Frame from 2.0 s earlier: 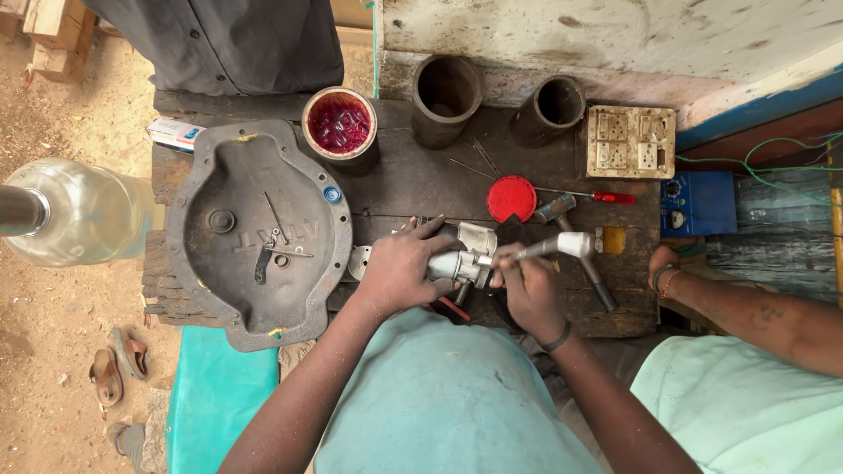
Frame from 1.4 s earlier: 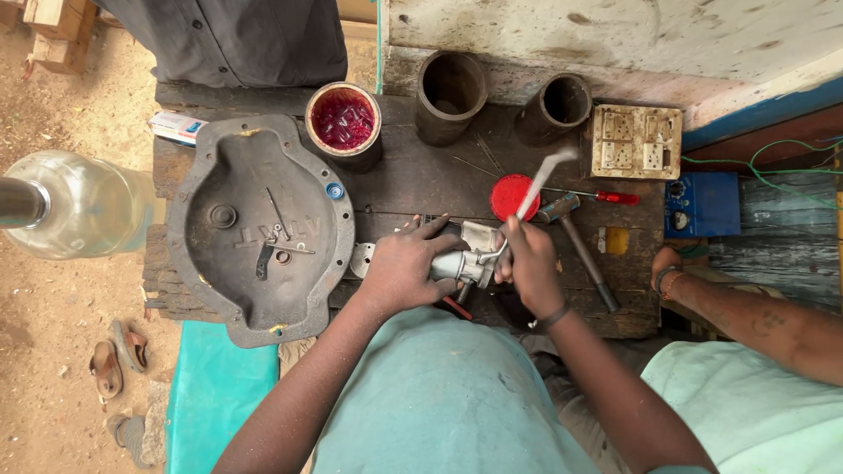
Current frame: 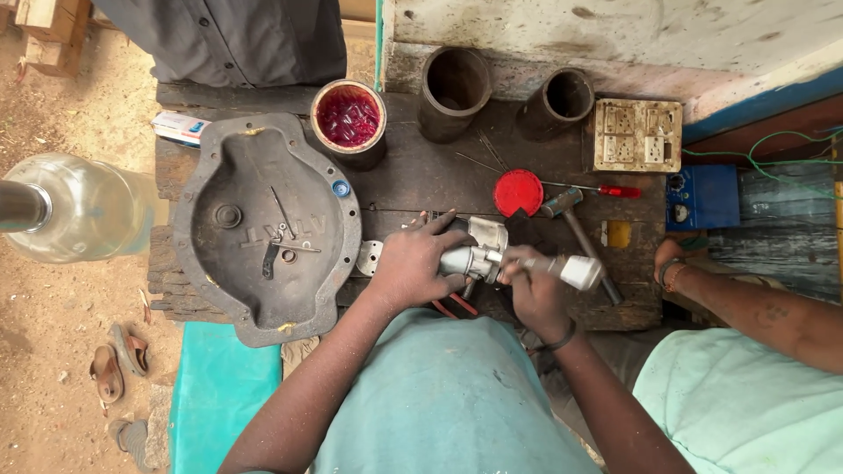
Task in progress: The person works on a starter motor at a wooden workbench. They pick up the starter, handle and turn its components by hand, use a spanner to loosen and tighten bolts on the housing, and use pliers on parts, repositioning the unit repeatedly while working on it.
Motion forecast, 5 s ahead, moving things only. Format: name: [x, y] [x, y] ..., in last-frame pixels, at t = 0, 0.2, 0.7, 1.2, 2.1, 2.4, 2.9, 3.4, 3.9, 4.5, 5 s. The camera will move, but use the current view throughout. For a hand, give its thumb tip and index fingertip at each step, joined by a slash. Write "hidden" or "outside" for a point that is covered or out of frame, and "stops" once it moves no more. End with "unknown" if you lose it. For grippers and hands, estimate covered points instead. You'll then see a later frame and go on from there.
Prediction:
offset ring spanner: [545, 266] [525, 293] [556, 211] [512, 311] [527, 288] [535, 217] [553, 240] [542, 230] [561, 229] [527, 201] [525, 285]
right hand: [512, 259]/[506, 266] [501, 268]/[503, 267] [538, 223]/[523, 240] [492, 279]/[494, 272] [497, 270]/[498, 271] [509, 237]/[501, 251] [514, 251]/[508, 259] [505, 245]/[498, 256] [522, 245]/[512, 253] [509, 227]/[500, 250] [497, 271]/[495, 271]

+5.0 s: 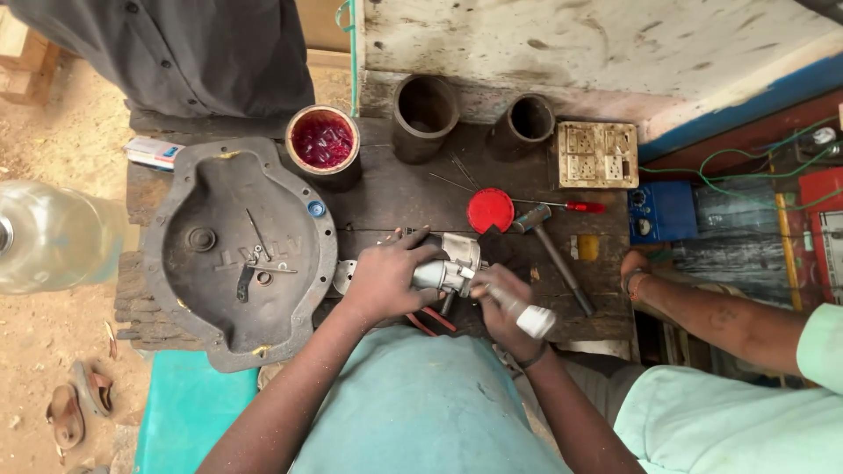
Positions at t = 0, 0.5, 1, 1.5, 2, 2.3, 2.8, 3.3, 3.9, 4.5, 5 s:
offset ring spanner: [503, 298] [498, 210] [520, 283] [496, 326] [491, 314] [494, 313] [490, 335] [501, 325] [514, 293] [548, 279] [504, 371]
left hand: [438, 298]/[440, 253] [437, 297]/[441, 252] [448, 300]/[443, 254] [446, 302]/[459, 241] [438, 296]/[458, 242] [437, 295]/[462, 241] [435, 299]/[458, 242] [438, 284]/[461, 239] [442, 291]/[459, 239] [431, 288]/[455, 237] [438, 270]/[452, 233]
right hand: [476, 285]/[474, 286] [483, 236]/[475, 259] [482, 277]/[479, 279] [471, 291]/[474, 285] [472, 269]/[476, 282] [475, 263]/[475, 274] [487, 275]/[472, 270] [488, 267]/[474, 272] [483, 262]/[484, 276] [495, 246]/[501, 256] [509, 333]/[497, 308]

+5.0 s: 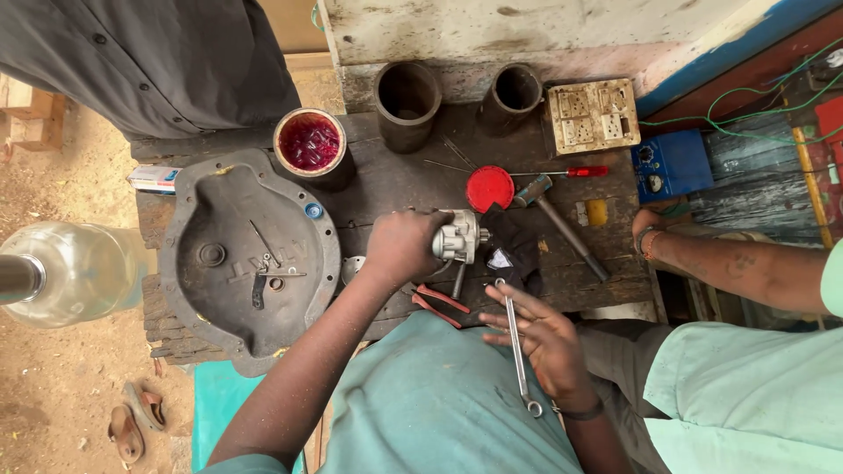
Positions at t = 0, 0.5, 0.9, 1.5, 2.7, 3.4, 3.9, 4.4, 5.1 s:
offset ring spanner: [516, 348] [487, 298] [473, 291] [486, 314] [482, 309] [461, 291] [465, 292] [488, 311] [475, 299]
left hand: [441, 255]/[450, 216] [446, 266]/[451, 214] [448, 264]/[451, 216] [445, 262]/[450, 219] [445, 256]/[457, 216] [453, 272]/[457, 218] [443, 271]/[454, 219] [439, 251]/[454, 215] [440, 255]/[455, 216]
right hand: [517, 310]/[503, 286] [487, 283]/[476, 283] [474, 267]/[463, 278] [481, 262]/[467, 276] [482, 265]/[478, 283] [474, 263]/[460, 276] [470, 264]/[449, 277] [486, 266]/[478, 276] [481, 258]/[463, 279]

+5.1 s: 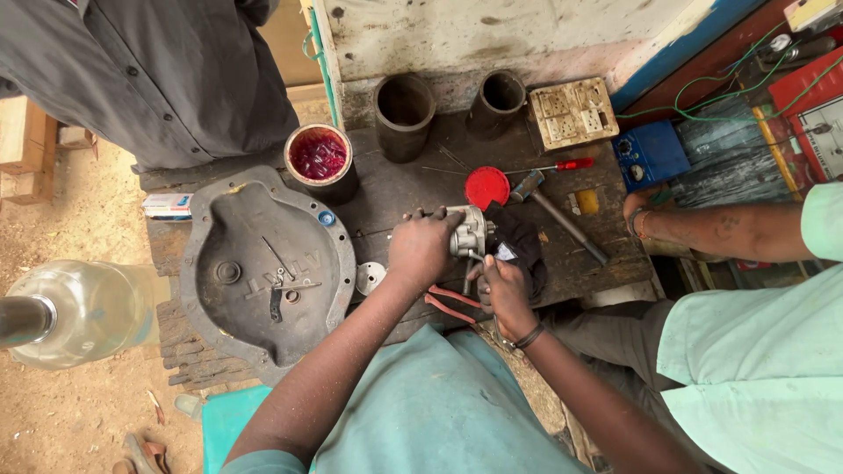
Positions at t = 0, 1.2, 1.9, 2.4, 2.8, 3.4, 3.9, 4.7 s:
starter motor: [450, 234] [449, 239] [447, 245] [445, 252] [446, 253] [446, 247] [450, 250] [431, 255]
offset ring spanner: [490, 298] [478, 290] [490, 313] [504, 331] [510, 331] [518, 286] [538, 241] [547, 242]
left hand: [452, 257]/[463, 219] [458, 265]/[459, 216] [449, 266]/[454, 222] [441, 267]/[454, 227] [440, 272]/[452, 229] [438, 271]/[454, 225] [443, 280]/[457, 228] [374, 208]/[401, 206]
right hand: [490, 258]/[476, 280] [487, 261]/[468, 277] [486, 269]/[470, 293] [486, 272]/[484, 299] [486, 271]/[487, 295] [516, 244]/[512, 255] [517, 249]/[528, 229] [456, 262]/[446, 229]

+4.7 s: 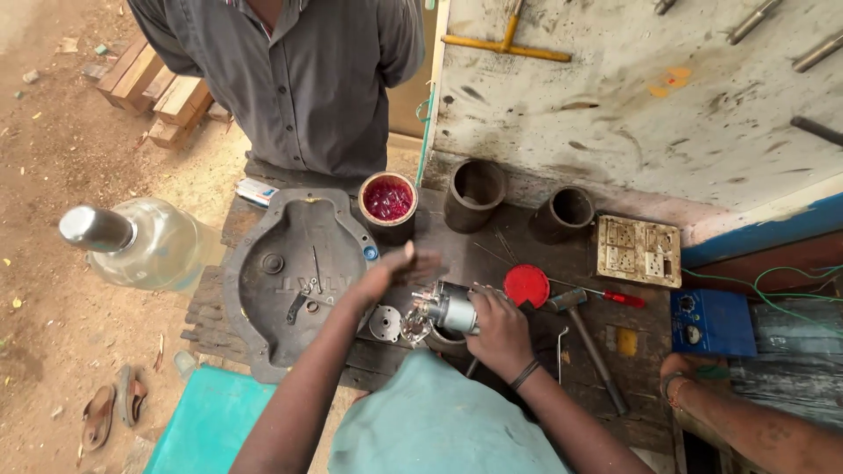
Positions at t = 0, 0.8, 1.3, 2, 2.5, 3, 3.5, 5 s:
starter motor: [449, 311] [463, 295] [471, 293] [466, 294] [480, 299] [470, 303] [464, 300] [463, 303]
left hand: [416, 249]/[442, 257] [446, 311]/[440, 265] [465, 310]/[448, 261] [463, 313]/[449, 265] [476, 316]/[475, 261] [434, 304]/[452, 264] [445, 325]/[458, 267] [448, 335]/[431, 293]
right hand: [469, 327]/[472, 294] [468, 318]/[480, 285] [471, 317]/[479, 276] [467, 321]/[479, 288] [471, 320]/[484, 291] [477, 323]/[490, 285] [478, 325]/[487, 287] [486, 327]/[490, 323]

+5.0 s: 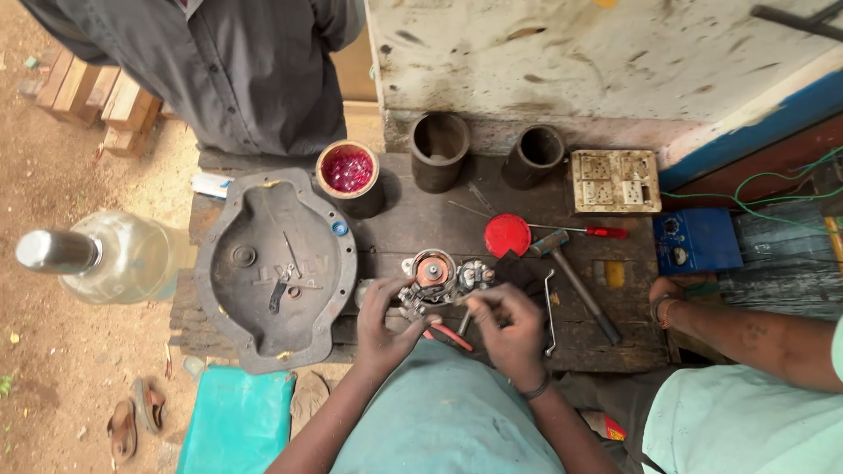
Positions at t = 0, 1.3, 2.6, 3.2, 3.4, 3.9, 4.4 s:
starter motor: [443, 279] [429, 287] [422, 279] [424, 283] stops
left hand: [433, 314]/[407, 276] [443, 317]/[428, 264] [423, 298]/[422, 273] [419, 302]/[423, 273] [419, 304]/[425, 276] [418, 287]/[423, 273] [420, 283]/[422, 272]
right hand: [470, 301]/[473, 296] [449, 282]/[447, 273] [433, 271]/[434, 253] [432, 273]/[430, 258] [434, 275]/[431, 261] [433, 272]/[430, 257] [440, 274]/[434, 268]

